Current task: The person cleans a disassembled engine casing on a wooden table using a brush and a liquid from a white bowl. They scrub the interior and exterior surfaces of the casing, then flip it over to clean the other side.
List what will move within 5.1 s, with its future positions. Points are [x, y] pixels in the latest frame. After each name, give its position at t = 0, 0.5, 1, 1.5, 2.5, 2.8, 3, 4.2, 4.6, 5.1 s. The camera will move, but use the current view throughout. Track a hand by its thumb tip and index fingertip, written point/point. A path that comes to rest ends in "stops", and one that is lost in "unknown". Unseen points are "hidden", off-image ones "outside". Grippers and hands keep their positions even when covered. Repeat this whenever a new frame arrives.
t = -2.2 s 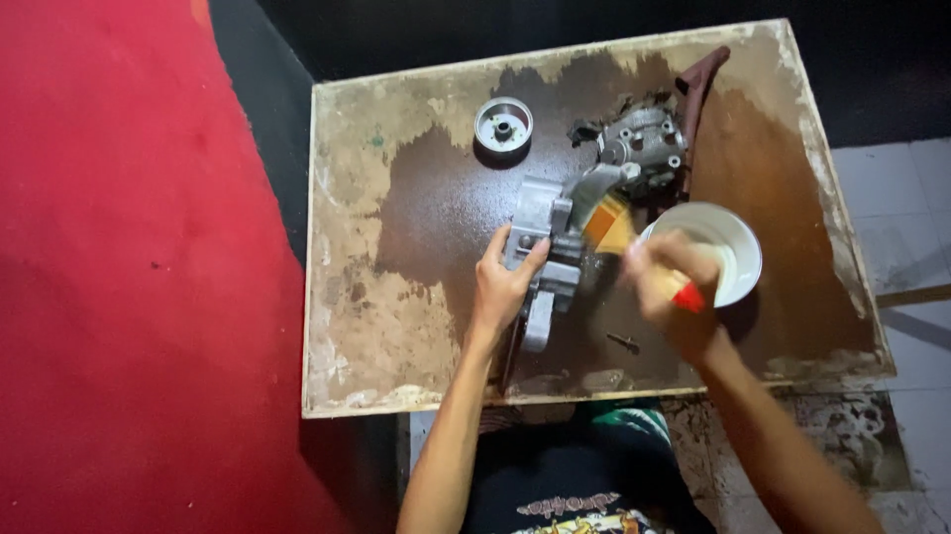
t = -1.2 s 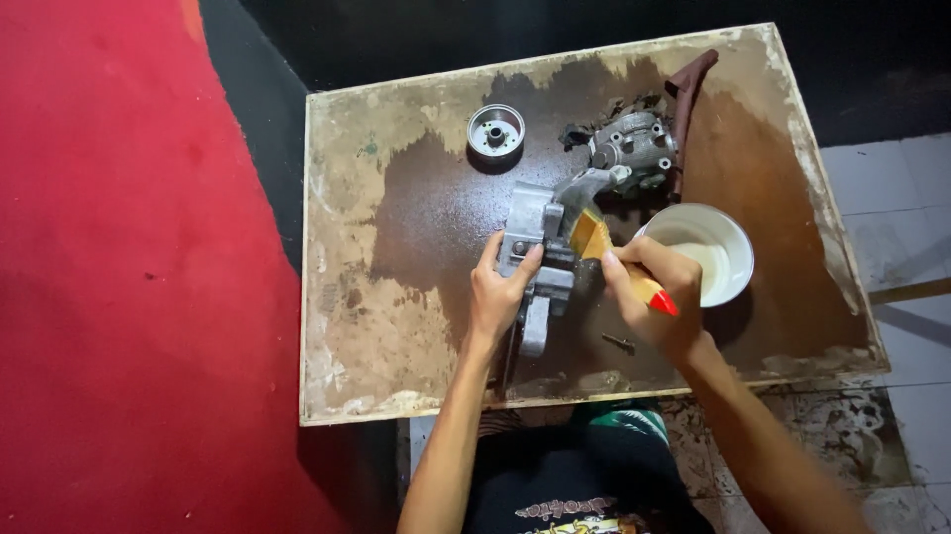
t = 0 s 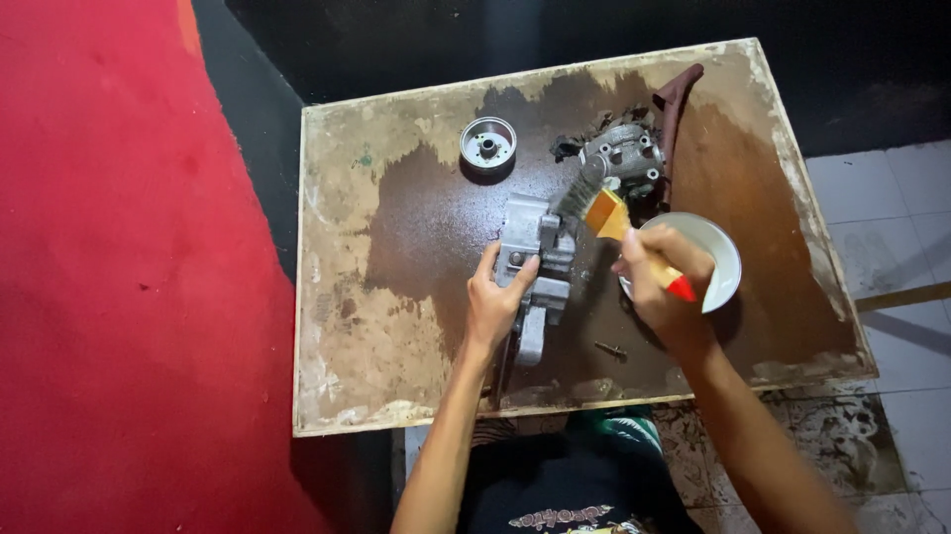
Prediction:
yellow paintbrush with red tip: [629, 237] [613, 273] [630, 244] [606, 256] [627, 261] [633, 256] [607, 279] [719, 276] [736, 253] [659, 252]
right hand: [631, 237]/[633, 253] [612, 268]/[613, 282] [634, 243]/[632, 257] [607, 256]/[609, 267] [627, 262]/[627, 276] [632, 259]/[629, 273] [614, 273]/[615, 287] [729, 267]/[728, 276] [772, 257]/[754, 265] [663, 245]/[663, 256]

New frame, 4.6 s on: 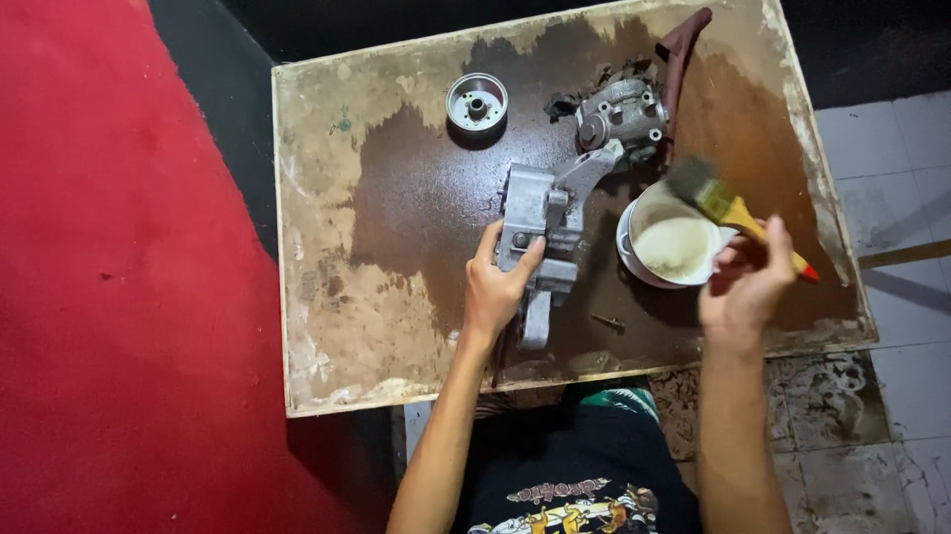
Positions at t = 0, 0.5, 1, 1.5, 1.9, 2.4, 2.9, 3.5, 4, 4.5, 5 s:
yellow paintbrush with red tip: [741, 220] [666, 220] [647, 240] [664, 200] [646, 220] [631, 254] [643, 212] [695, 218] [647, 217] [663, 230] [635, 240]
right hand: [779, 223]/[760, 231] [670, 213]/[670, 225] [642, 233]/[648, 249] [664, 202]/[663, 218] [655, 219]/[654, 234] [632, 253]/[637, 264] [642, 217]/[648, 230] [707, 230]/[712, 238] [647, 225]/[652, 230] [666, 232]/[667, 236] [637, 246]/[637, 253]

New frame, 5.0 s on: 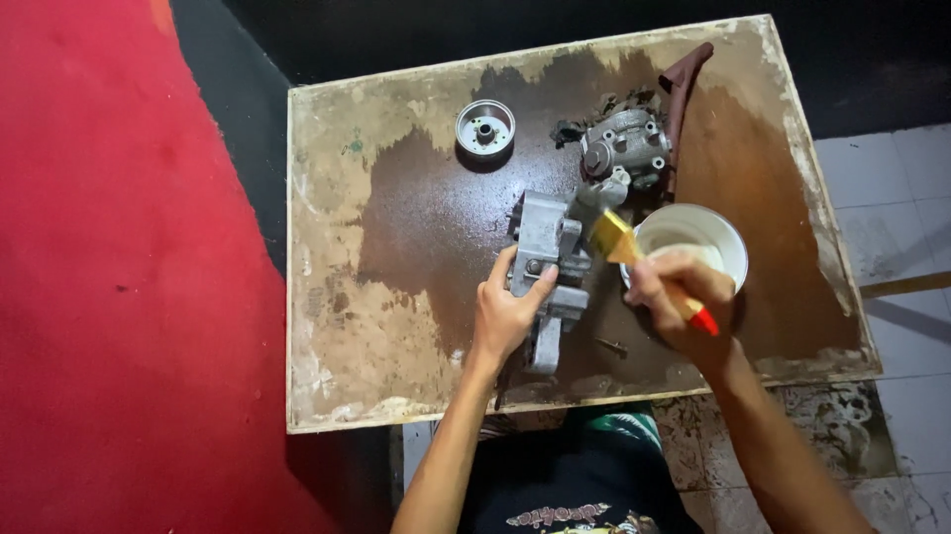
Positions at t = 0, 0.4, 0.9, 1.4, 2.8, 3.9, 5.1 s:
yellow paintbrush with red tip: [640, 264] [655, 262] [641, 256] [666, 253] [630, 273] [632, 318] [607, 291]
right hand: [643, 270]/[642, 277] [663, 266]/[661, 275] [644, 264]/[644, 272] [668, 245]/[671, 260] [633, 278]/[637, 286] [638, 320]/[639, 329] [632, 272]/[635, 283]

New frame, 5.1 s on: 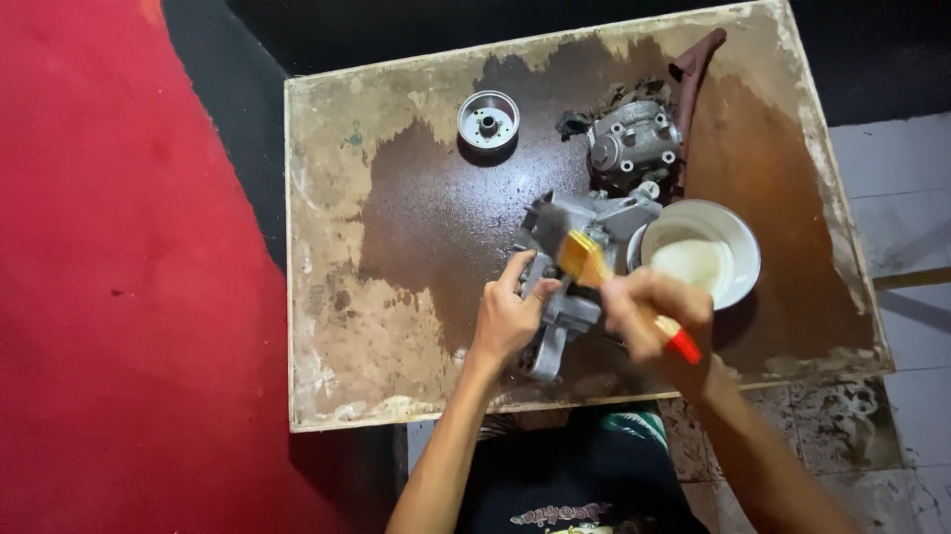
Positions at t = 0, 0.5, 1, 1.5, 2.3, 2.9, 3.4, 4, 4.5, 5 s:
yellow paintbrush with red tip: [611, 283] [648, 217] [641, 215] [636, 207] [620, 205] [616, 229] [613, 229] [617, 239] [625, 200] [655, 249]
right hand: [638, 265]/[641, 276] [644, 207]/[655, 223] [633, 213]/[658, 224] [629, 208]/[647, 216] [614, 208]/[627, 216] [607, 234]/[628, 241] [602, 229]/[617, 239] [607, 242]/[630, 248] [615, 199]/[629, 211] [655, 242]/[663, 261]

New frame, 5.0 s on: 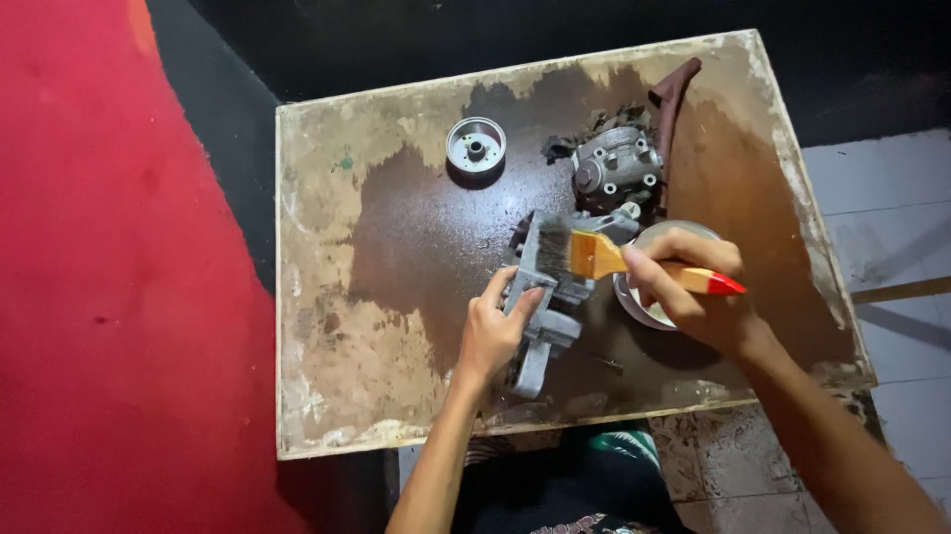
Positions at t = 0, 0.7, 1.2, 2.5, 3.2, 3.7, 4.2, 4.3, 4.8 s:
grey metal engine casing: [553, 291] [553, 294] [554, 294] [540, 286] [539, 288] [535, 286] [542, 290] [540, 290] [533, 286]
yellow paintbrush with red tip: [635, 263] [626, 329] [666, 295] [646, 275] [619, 280] [645, 292] [656, 280] [629, 301] [642, 275]
left hand: [538, 289]/[529, 273] [537, 291]/[528, 272] [540, 292]/[531, 272] [524, 282]/[518, 265] [525, 283]/[519, 266] [520, 282]/[512, 265] [529, 288]/[521, 272] [527, 288]/[519, 269] [516, 281]/[509, 265]
right hand: [633, 256]/[642, 274] [635, 335]/[633, 342] [677, 297]/[678, 305] [655, 275]/[654, 288] [623, 285]/[629, 294] [653, 286]/[652, 299] [665, 276]/[665, 289] [630, 299]/[636, 309] [650, 277]/[651, 285]

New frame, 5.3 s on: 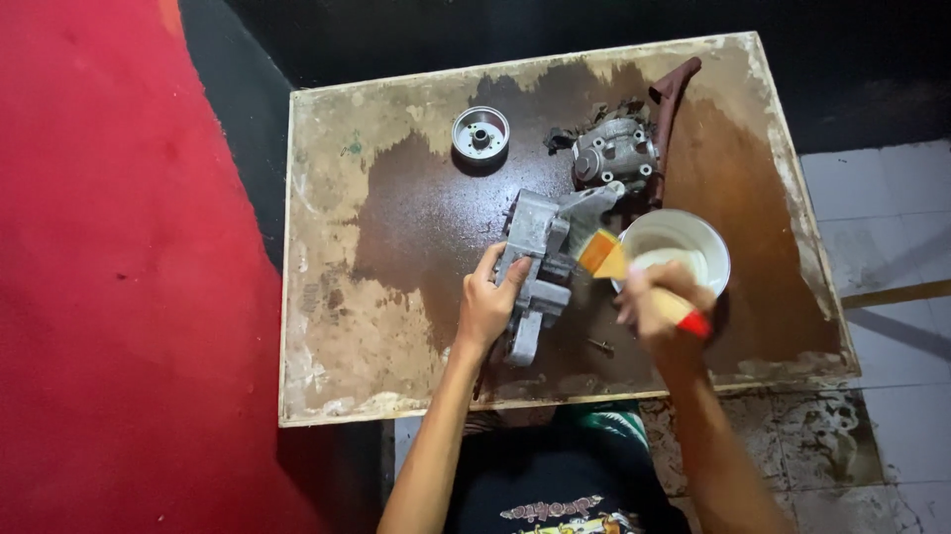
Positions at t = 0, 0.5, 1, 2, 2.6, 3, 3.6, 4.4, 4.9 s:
yellow paintbrush with red tip: [632, 274] [656, 244] [641, 267] [652, 269] [656, 262] [658, 256] [655, 263] [632, 257] [637, 278]
right hand: [634, 271]/[639, 285] [658, 242]/[659, 259] [642, 265]/[639, 276] [663, 259]/[662, 274] [654, 255]/[651, 273] [662, 247]/[661, 260] [663, 253]/[663, 268] [638, 262]/[634, 276] [641, 270]/[640, 283]

